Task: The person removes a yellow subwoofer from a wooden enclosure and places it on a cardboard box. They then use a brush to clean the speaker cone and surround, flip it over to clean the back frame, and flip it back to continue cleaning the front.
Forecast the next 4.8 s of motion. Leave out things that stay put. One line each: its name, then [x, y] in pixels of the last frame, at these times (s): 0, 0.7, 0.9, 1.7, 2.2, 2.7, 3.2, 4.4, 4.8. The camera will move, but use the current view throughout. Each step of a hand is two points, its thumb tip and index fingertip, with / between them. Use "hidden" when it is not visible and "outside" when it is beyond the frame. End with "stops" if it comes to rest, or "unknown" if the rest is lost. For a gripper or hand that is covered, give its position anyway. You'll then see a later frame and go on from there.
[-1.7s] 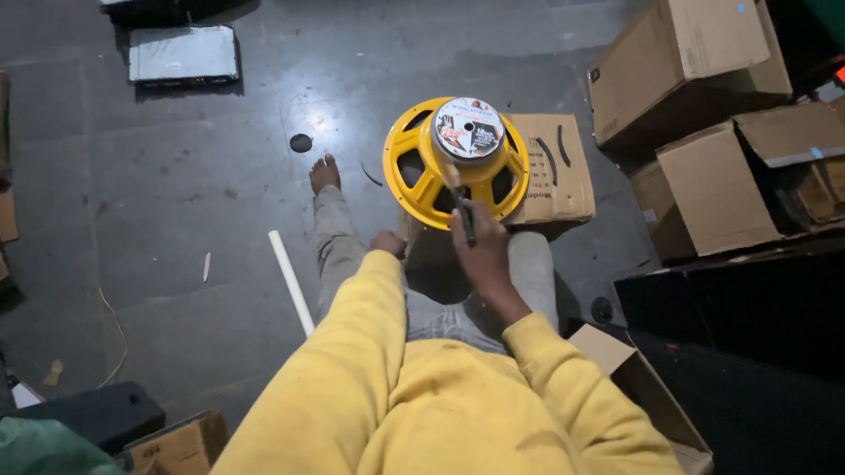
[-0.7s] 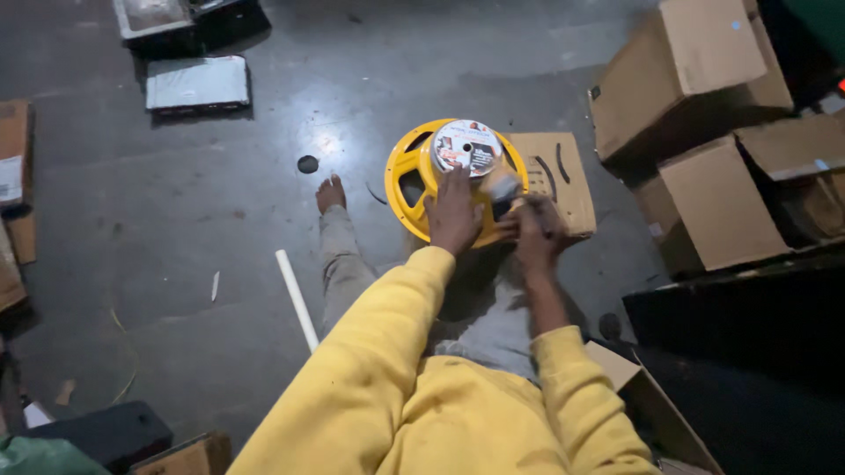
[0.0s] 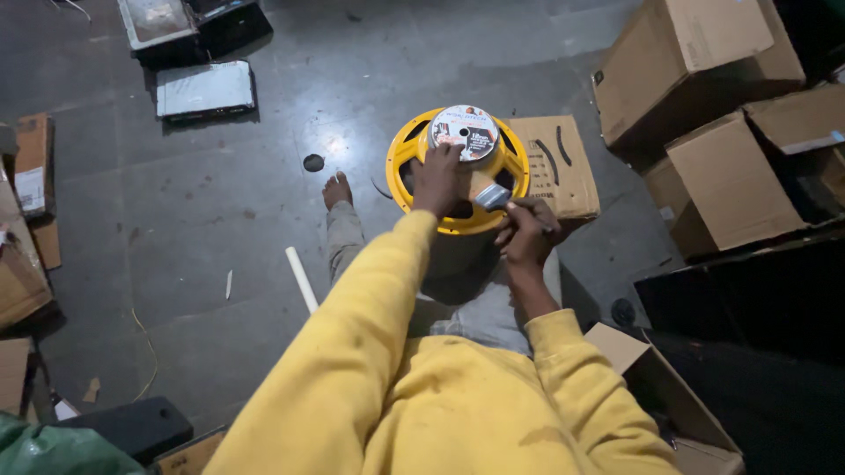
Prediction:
black-handled paintbrush: [504, 202] [529, 228] [527, 228] [531, 228] [532, 230] [569, 175] [571, 138] [535, 210] [489, 232]
left hand: [463, 180]/[461, 150] [479, 155]/[474, 138] [481, 154]/[480, 147] [473, 156]/[474, 146] [475, 156]/[472, 144] [468, 144]/[455, 136] [484, 157]/[477, 144] [506, 150]/[502, 144] [435, 190]/[423, 160]
right hand: [513, 207]/[509, 208] [549, 230]/[550, 229] [548, 230]/[546, 229] [550, 231]/[546, 228] [552, 231]/[549, 231] [577, 189]/[574, 182] [560, 133]/[560, 129] [530, 211]/[532, 205] [509, 213]/[503, 214]

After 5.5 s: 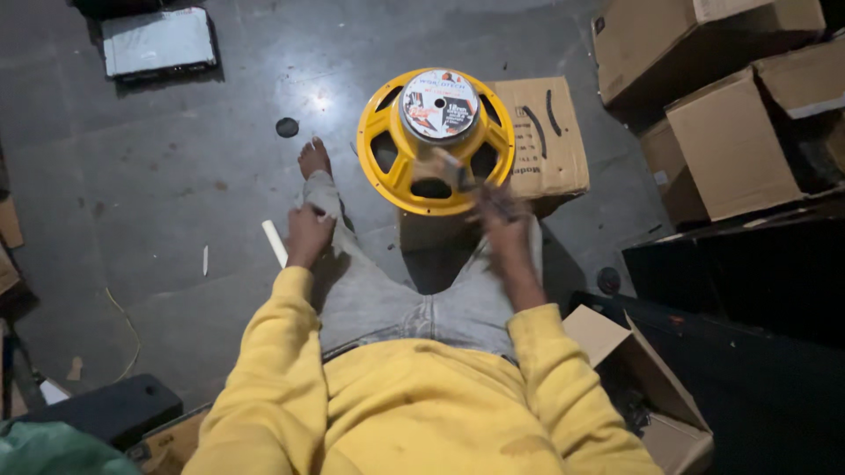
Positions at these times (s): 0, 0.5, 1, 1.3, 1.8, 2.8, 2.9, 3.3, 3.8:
black-handled paintbrush: [465, 179] [515, 175] [492, 184] [484, 172] [554, 170] [416, 224] [425, 206] [426, 198] [413, 230]
left hand: [333, 219]/[319, 215] [391, 218]/[381, 206] [381, 237]/[371, 230] [383, 241]/[375, 236] [391, 232]/[383, 230] [398, 237]/[390, 228] [400, 244]/[394, 228] [398, 255]/[391, 238] [394, 242]/[390, 230]
right hand: [476, 204]/[477, 192] [511, 188]/[514, 176] [490, 192]/[491, 185] [478, 162]/[482, 157] [571, 168]/[560, 174] [434, 274]/[413, 256] [438, 261]/[419, 242] [414, 230]/[408, 224] [416, 197]/[422, 227]

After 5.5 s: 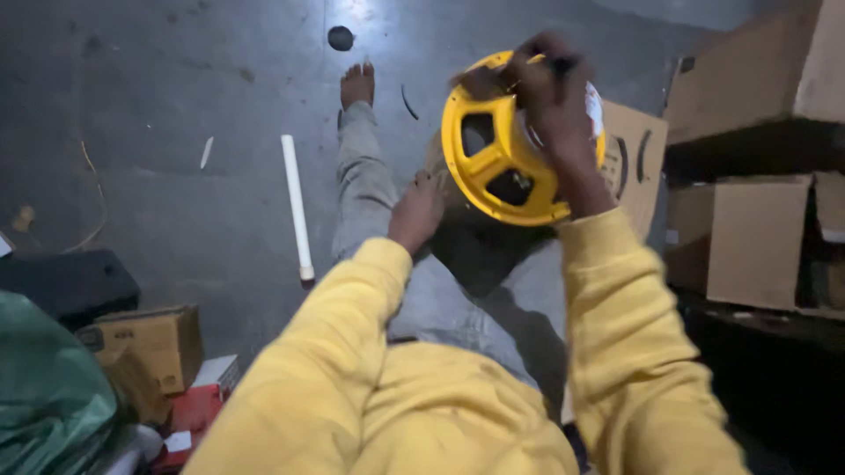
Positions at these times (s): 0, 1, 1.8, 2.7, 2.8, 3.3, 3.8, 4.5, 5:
yellow and black subwoofer: [518, 142] [518, 142] [521, 145] [495, 159] [514, 160] [570, 153] [557, 150] stops
black-handled paintbrush: [512, 75] [608, 6] [590, 244] [598, 258] [606, 263] [673, 322] [597, 239] [626, 178] [647, 145]
left hand: [442, 197]/[430, 182] [445, 191]/[436, 181] [503, 170]/[481, 155] [604, 142]/[599, 133] [627, 148]/[624, 138] [560, 238]/[567, 218] [494, 199]/[511, 178] [506, 170]/[460, 135] [506, 165]/[456, 130]
right hand: [515, 73]/[516, 65] [582, 74]/[584, 70] [589, 240]/[576, 247] [608, 257]/[590, 259] [612, 257]/[598, 258] [682, 342]/[683, 327] [597, 245]/[616, 229] [605, 168]/[610, 165] [628, 156]/[627, 138]

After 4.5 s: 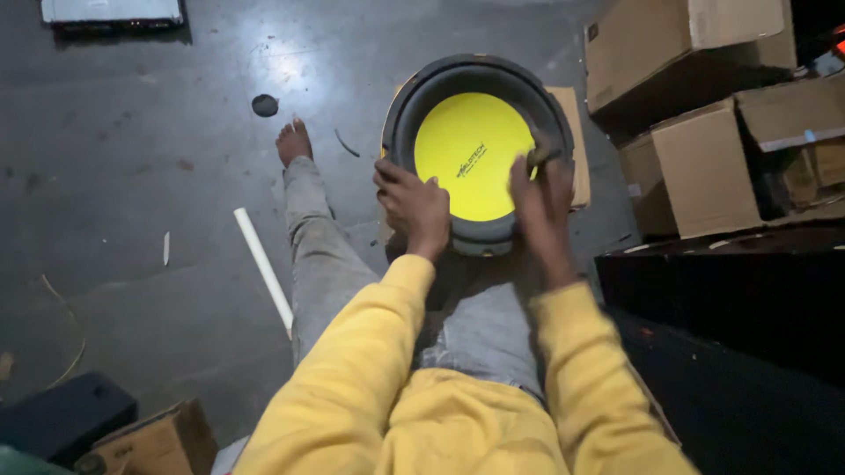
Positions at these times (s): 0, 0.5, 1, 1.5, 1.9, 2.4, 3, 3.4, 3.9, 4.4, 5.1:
black-handled paintbrush: [539, 156] [551, 120] [570, 149] [576, 221] [575, 164] [609, 174] [556, 103] [521, 88] [436, 105] [429, 129] [538, 154]
left hand: [432, 179]/[378, 160] [432, 174]/[373, 156] [434, 177]/[376, 158] [434, 175]/[374, 156] [433, 174]/[374, 153] [431, 175]/[372, 152] [430, 168]/[369, 153] [427, 168]/[365, 152] [422, 171]/[359, 156] [403, 175]/[365, 163] [323, 205]/[344, 210]
right hand: [516, 153]/[522, 148] [537, 135]/[533, 118] [554, 143]/[558, 148] [567, 211]/[578, 197] [568, 156]/[580, 139] [591, 169]/[599, 157] [535, 96]/[544, 78] [503, 74]/[511, 61] [414, 102]/[418, 89] [410, 141]/[408, 138] [530, 183]/[522, 158]

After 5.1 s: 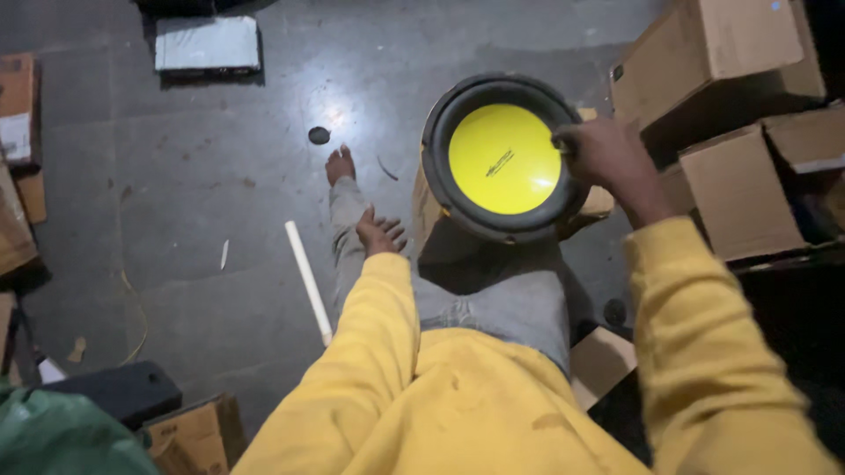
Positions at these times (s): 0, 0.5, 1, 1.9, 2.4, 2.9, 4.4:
black-handled paintbrush: [565, 142] [593, 139] [548, 150] [479, 164] [477, 156] [483, 164] [477, 119]
left hand: [371, 203]/[387, 213] [398, 199]/[402, 210] [377, 179]/[383, 190] [446, 160]/[426, 167] [443, 160]/[421, 167] [443, 162]/[423, 165] [443, 168]/[430, 160]
right hand: [558, 168]/[551, 147] [584, 163]/[574, 143] [536, 184]/[530, 155] [487, 161]/[476, 152] [465, 171]/[459, 155] [502, 168]/[506, 161] [466, 113]/[464, 112]

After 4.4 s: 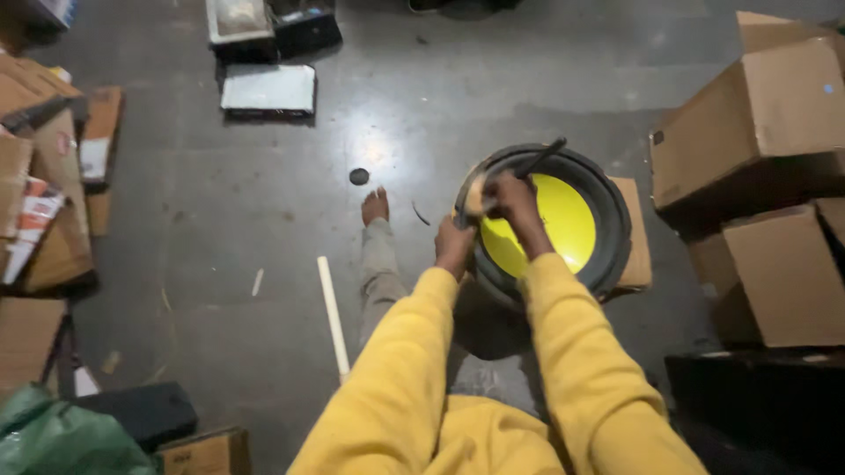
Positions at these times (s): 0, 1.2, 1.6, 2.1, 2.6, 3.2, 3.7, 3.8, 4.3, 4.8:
black-handled paintbrush: [508, 178] [596, 201] [547, 255] [500, 263] [615, 284] [566, 259] [556, 246] [590, 232] [502, 177] [540, 233]
left hand: [472, 222]/[459, 212] [474, 239]/[471, 229] [473, 237]/[461, 224] [447, 224]/[453, 233] [494, 258]/[469, 238] [465, 232]/[477, 243] [476, 210]/[472, 213] [472, 209]/[466, 209] [474, 213]/[461, 194] [472, 189]/[463, 188]
right hand: [498, 171]/[496, 170] [567, 198]/[565, 189] [524, 259]/[527, 239] [498, 262]/[504, 247] [577, 277]/[583, 262] [532, 257]/[533, 243] [537, 242]/[539, 231] [565, 220]/[565, 211] [492, 166]/[488, 170] [522, 237]/[520, 233]

